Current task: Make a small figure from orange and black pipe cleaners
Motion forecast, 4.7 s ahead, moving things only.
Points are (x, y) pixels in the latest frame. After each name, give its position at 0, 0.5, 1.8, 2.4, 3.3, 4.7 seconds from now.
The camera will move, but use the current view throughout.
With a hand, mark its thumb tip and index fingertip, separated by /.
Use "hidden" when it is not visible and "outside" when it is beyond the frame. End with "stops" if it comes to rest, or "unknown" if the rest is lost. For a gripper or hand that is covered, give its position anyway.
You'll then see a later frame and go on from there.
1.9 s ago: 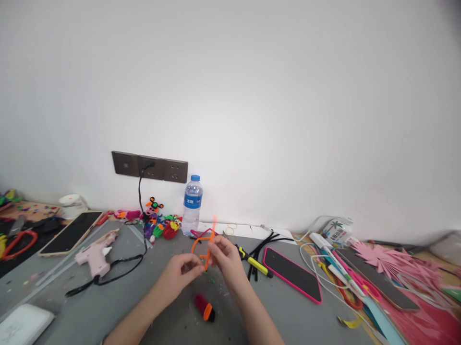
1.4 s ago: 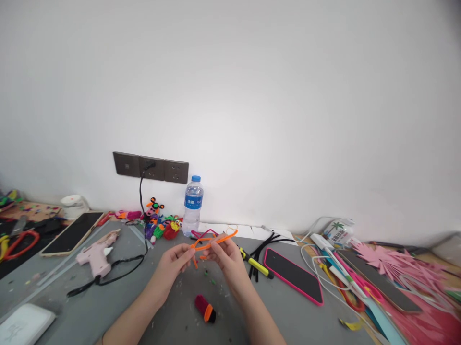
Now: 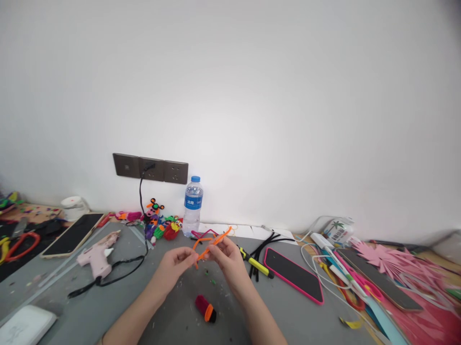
short orange pipe cleaner: (214, 244) (216, 242) (204, 248) (213, 252) (210, 247) (200, 252)
left hand: (200, 253)/(197, 264) (196, 247)/(196, 252) (191, 243)/(195, 247) (202, 264)/(202, 269) (205, 267)/(201, 275) (198, 250)/(195, 259)
right hand: (210, 245)/(210, 247) (215, 243)/(216, 245) (208, 247)/(206, 255) (229, 232)/(222, 230) (208, 247)/(208, 253) (201, 255)/(199, 258)

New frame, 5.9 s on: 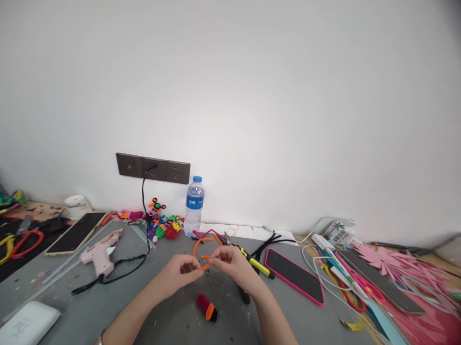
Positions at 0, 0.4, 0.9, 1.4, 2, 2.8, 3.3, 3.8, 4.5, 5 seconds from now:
short orange pipe cleaner: (208, 266) (206, 265) (197, 279) (221, 282) (208, 276) (214, 280) (218, 294) (208, 290) (210, 277) (202, 271)
left hand: (205, 269)/(200, 278) (201, 264)/(195, 272) (196, 252)/(194, 262) (205, 265)/(203, 273) (204, 266)/(198, 279) (200, 255)/(199, 271) (203, 292)/(199, 298) (205, 266)/(200, 276) (202, 262)/(197, 275) (200, 265)/(190, 277)
right hand: (208, 259)/(211, 266) (207, 263)/(211, 269) (198, 262)/(194, 269) (210, 273)/(211, 279) (205, 276)/(210, 283) (206, 267)/(207, 280) (206, 288)/(205, 298) (204, 276)/(206, 279) (202, 266)/(203, 273) (202, 272)/(204, 274)

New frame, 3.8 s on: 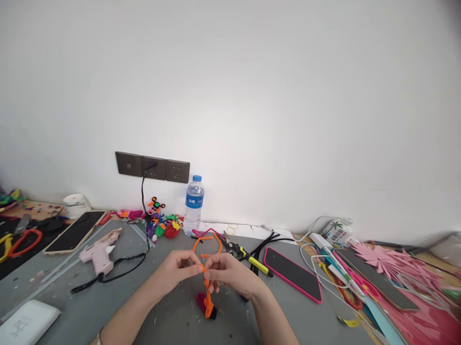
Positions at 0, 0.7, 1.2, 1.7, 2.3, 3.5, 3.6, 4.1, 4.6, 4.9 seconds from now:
short orange pipe cleaner: (207, 287) (210, 275) (202, 269) (196, 268) (205, 249) (205, 259) (206, 259) (201, 252) (203, 255) (206, 270)
left hand: (205, 265)/(200, 275) (202, 260)/(197, 273) (200, 264)/(190, 275) (198, 249)/(196, 264) (201, 249)/(200, 258) (200, 258)/(194, 270) (201, 258)/(194, 270) (193, 243)/(194, 251) (197, 248)/(191, 261) (201, 264)/(193, 276)
right hand: (204, 274)/(205, 277) (202, 264)/(202, 271) (201, 270)/(203, 272) (198, 261)/(199, 265) (206, 248)/(204, 248) (216, 251)/(215, 253) (215, 249)/(215, 254) (210, 246)/(210, 253) (211, 245)/(213, 247) (212, 264)/(214, 265)

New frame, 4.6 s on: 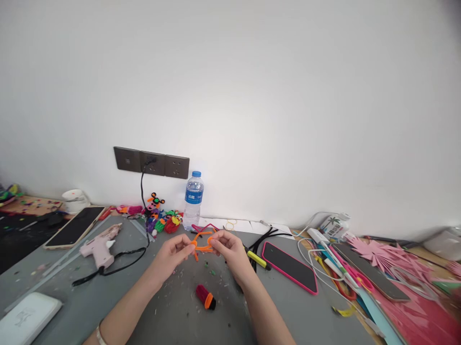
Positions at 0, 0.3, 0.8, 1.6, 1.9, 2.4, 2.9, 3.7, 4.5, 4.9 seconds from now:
short orange pipe cleaner: (202, 249) (206, 264) (205, 258) (202, 249) (204, 253) (205, 261) (202, 270) (200, 275) (203, 246) (200, 249)
left hand: (197, 243)/(191, 255) (201, 257)/(192, 269) (203, 253)/(193, 264) (199, 243)/(198, 244) (198, 247)/(195, 246) (201, 255)/(194, 256) (194, 265)/(197, 263) (188, 270)/(194, 274) (196, 247)/(197, 243) (195, 243)/(195, 242)
right hand: (210, 240)/(212, 242) (211, 257)/(213, 259) (213, 251)/(211, 252) (208, 241)/(210, 240) (209, 248)/(210, 243) (211, 257)/(211, 257) (213, 267)/(205, 258) (214, 274)/(198, 260) (209, 247)/(211, 244) (206, 248)/(205, 244)

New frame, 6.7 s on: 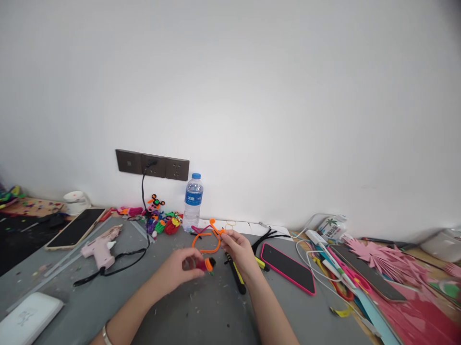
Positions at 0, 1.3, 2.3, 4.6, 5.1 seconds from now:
short orange pipe cleaner: (217, 232) (201, 242) (202, 253) (194, 263) (194, 263)
magenta, orange and black pipe cleaner body: (205, 265) (199, 242) (187, 240) (188, 233) (181, 227)
pink hot glue gun: (102, 248) (102, 248) (102, 248) (102, 248) (96, 235)
left hand: (203, 272)/(203, 269) (200, 248)/(195, 248) (187, 237)/(183, 245) (194, 238)/(192, 235) (186, 231)/(186, 228)
right hand: (222, 234)/(221, 236) (209, 242)/(207, 244) (206, 254)/(209, 253) (83, 280)/(102, 245) (95, 255)/(111, 228)

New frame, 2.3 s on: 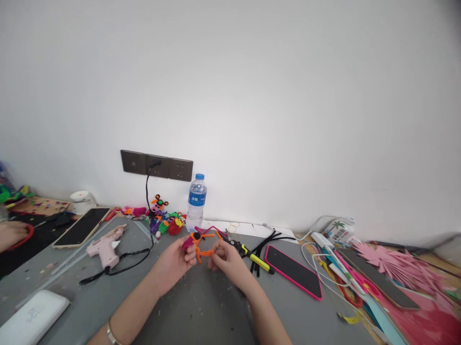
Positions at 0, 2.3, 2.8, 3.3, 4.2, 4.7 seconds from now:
short orange pipe cleaner: (206, 254) (198, 264) stops
magenta, orange and black pipe cleaner body: (191, 241) (191, 234) (185, 228) (179, 228) (198, 236) (198, 237)
pink hot glue gun: (107, 247) (107, 247) (101, 235) (199, 239) (220, 263) (219, 265)
left hand: (191, 238)/(187, 246) (198, 239)/(196, 236) (190, 231)/(189, 229) (189, 230)/(187, 229) (202, 244)/(200, 242) (202, 245)/(200, 242)
right hand: (209, 256)/(213, 254) (89, 279)/(108, 245) (100, 254)/(116, 227) (188, 256)/(185, 252) (208, 275)/(201, 280) (208, 276)/(202, 279)

